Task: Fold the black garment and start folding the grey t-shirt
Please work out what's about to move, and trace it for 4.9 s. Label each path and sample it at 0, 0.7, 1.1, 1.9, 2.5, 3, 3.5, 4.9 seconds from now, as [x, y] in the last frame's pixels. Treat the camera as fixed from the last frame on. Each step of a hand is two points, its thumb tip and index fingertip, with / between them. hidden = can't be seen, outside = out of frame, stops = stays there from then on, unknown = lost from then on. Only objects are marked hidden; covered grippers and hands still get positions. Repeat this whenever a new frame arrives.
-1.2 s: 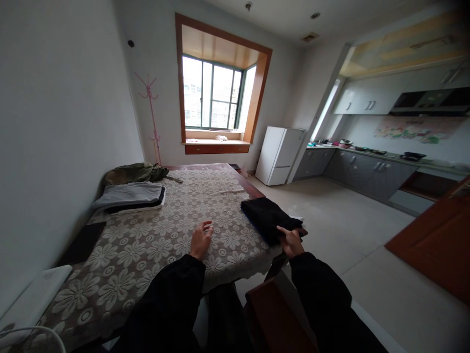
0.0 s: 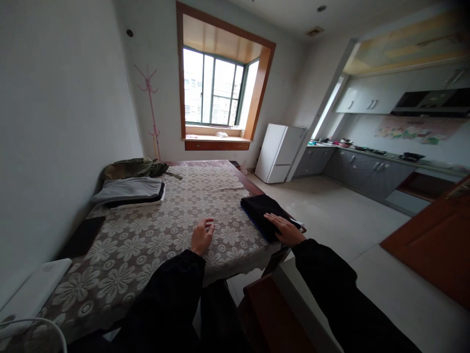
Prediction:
right hand: [278, 233]/[264, 217] [291, 229]/[274, 214] [293, 219]/[279, 210] [297, 222]/[281, 208] [295, 224]/[281, 213] [269, 203]/[263, 196] [244, 213]/[238, 204] [227, 215]/[225, 201]

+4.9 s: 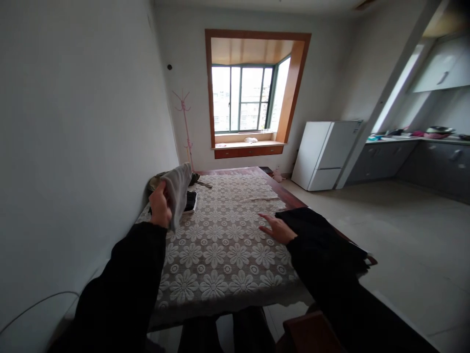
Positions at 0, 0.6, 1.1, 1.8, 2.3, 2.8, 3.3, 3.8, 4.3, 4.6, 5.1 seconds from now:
grey t-shirt: hidden [223, 238] [230, 241] [206, 199] [215, 232] [216, 237] [214, 239] [217, 254] [217, 261] stops
right hand: [258, 230]/[255, 214] [225, 255]/[224, 240] [227, 260]/[227, 246] [254, 204]/[240, 199] [269, 238]/[254, 228] [276, 243]/[261, 233] [253, 226]/[251, 221] [288, 266]/[289, 272] [265, 249]/[260, 245] [262, 224]/[258, 217] [266, 215]/[262, 212]

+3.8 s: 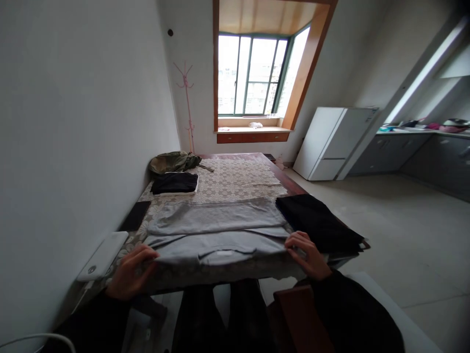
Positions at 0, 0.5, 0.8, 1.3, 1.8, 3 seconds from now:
grey t-shirt: [219, 233] [218, 239] [216, 239] [216, 239] [217, 216] [215, 225]
left hand: [156, 261]/[158, 261] [174, 242]/[178, 234] [167, 213]/[168, 208] [169, 202]/[166, 200] unknown
right hand: [286, 247]/[286, 252] [265, 231]/[260, 227] [263, 208]/[260, 202] [268, 200]/[264, 198] [267, 151]/[267, 149] [287, 248]/[285, 238]

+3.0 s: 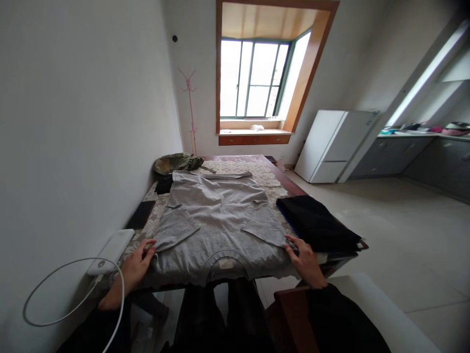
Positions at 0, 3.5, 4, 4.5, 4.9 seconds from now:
grey t-shirt: [217, 224] [237, 304] [217, 228] [217, 234] [218, 245]
left hand: [155, 247]/[156, 244] [125, 181]/[134, 180] [171, 212]/[163, 205] [160, 252]/[153, 246] [137, 273]/[129, 272]

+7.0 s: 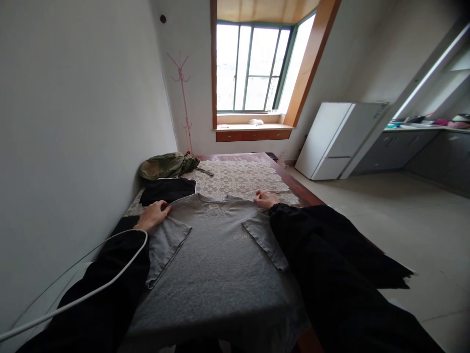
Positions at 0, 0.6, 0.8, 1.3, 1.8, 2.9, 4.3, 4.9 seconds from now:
grey t-shirt: [216, 263] [216, 263] [217, 266] [215, 264] [215, 263] [215, 273] [216, 263] [214, 264]
left hand: [170, 207]/[168, 207] [170, 210]/[173, 205] [166, 217]/[169, 216] [156, 215]/[156, 216] [164, 235]/[168, 227] [128, 286]/[132, 279] [176, 224]/[177, 228] [176, 233]/[179, 220]
right hand: [256, 201]/[257, 198] [263, 205]/[258, 202] [269, 212]/[264, 211] [267, 208]/[267, 208] [275, 222]/[272, 219] [299, 266]/[293, 260] [250, 217]/[249, 221] [251, 227]/[247, 217]

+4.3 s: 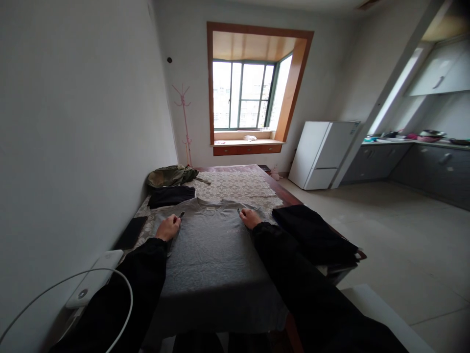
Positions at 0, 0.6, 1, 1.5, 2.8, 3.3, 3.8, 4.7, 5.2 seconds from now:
left hand: [179, 221]/[179, 225] [178, 229]/[181, 220] [177, 227]/[177, 218] [179, 228]/[176, 218] [169, 259]/[168, 243] [138, 274]/[141, 264] [135, 270]/[137, 262] [131, 272]/[136, 265] [157, 267]/[160, 265]
right hand: [240, 215]/[239, 219] [241, 224]/[238, 216] [241, 225]/[240, 215] [240, 226]/[239, 216] [254, 259]/[252, 242] [279, 262]/[279, 252] [286, 254]/[284, 253] [286, 251]/[282, 253] [270, 255]/[266, 257]

